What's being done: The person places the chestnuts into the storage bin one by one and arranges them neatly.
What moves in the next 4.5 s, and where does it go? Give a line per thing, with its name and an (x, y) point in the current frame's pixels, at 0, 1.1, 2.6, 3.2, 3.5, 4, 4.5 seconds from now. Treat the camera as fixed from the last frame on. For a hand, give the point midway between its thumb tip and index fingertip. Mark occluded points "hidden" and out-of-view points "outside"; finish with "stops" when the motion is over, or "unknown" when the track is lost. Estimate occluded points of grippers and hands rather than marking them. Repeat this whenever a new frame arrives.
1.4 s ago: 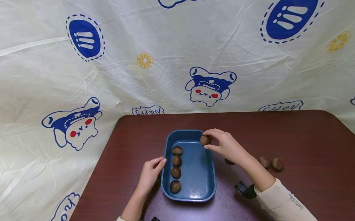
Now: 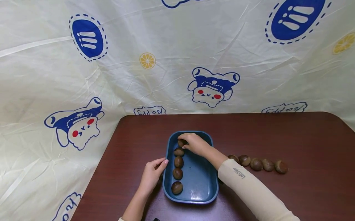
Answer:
brown chestnut: (233, 159) (233, 159) (233, 159) (233, 159) (232, 156) (227, 152) (208, 161)
right hand: (186, 142) (190, 140) (238, 154) (236, 158) (235, 154) (228, 152) (210, 161)

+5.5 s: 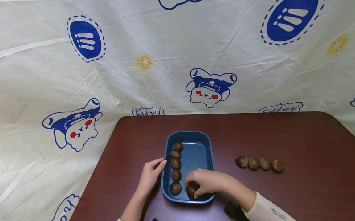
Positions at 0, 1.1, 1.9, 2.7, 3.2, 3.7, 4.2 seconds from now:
brown chestnut: (242, 161) (242, 161) (242, 161) (241, 160) (234, 155) (217, 156) (197, 165)
right hand: (196, 192) (207, 166) (245, 156) (243, 157) (238, 153) (221, 155) (200, 164)

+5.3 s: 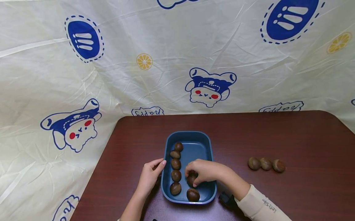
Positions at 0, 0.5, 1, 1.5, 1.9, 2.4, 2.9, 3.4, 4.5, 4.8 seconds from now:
brown chestnut: (254, 163) (254, 163) (254, 163) (254, 163) (254, 163) (253, 163) (248, 159) (234, 151) (191, 158) (188, 162)
right hand: (196, 181) (194, 171) (211, 155) (242, 153) (253, 158) (254, 161) (250, 157) (237, 152) (193, 159) (191, 162)

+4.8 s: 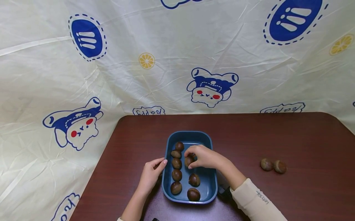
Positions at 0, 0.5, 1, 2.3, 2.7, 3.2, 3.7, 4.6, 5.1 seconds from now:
brown chestnut: (266, 165) (266, 165) (266, 165) (266, 165) (266, 165) (266, 164) (265, 163) (248, 152) (222, 147)
right hand: (192, 162) (191, 166) (190, 160) (250, 150) (266, 156) (266, 161) (266, 161) (250, 152) (224, 147)

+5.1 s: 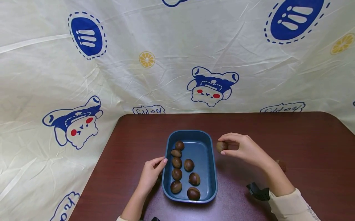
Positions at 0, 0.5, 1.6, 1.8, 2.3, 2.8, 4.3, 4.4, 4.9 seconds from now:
brown chestnut: (222, 146) (197, 147) (189, 153) stops
brown chestnut: (281, 165) (281, 165) (281, 165) (281, 165) (281, 165) (281, 165) (280, 165) (279, 165) (275, 160)
right hand: (225, 146) (200, 147) (191, 153) (190, 153) (191, 146) (206, 141) (278, 162) (278, 163) (275, 157)

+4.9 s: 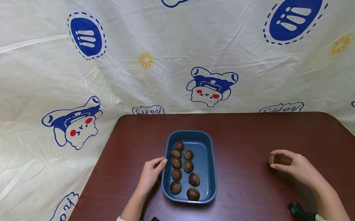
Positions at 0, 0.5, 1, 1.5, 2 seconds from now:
brown chestnut: (274, 160) (255, 148) (217, 139) (194, 141) (191, 145)
right hand: (274, 157) (256, 147) (220, 140) (196, 141) (195, 147)

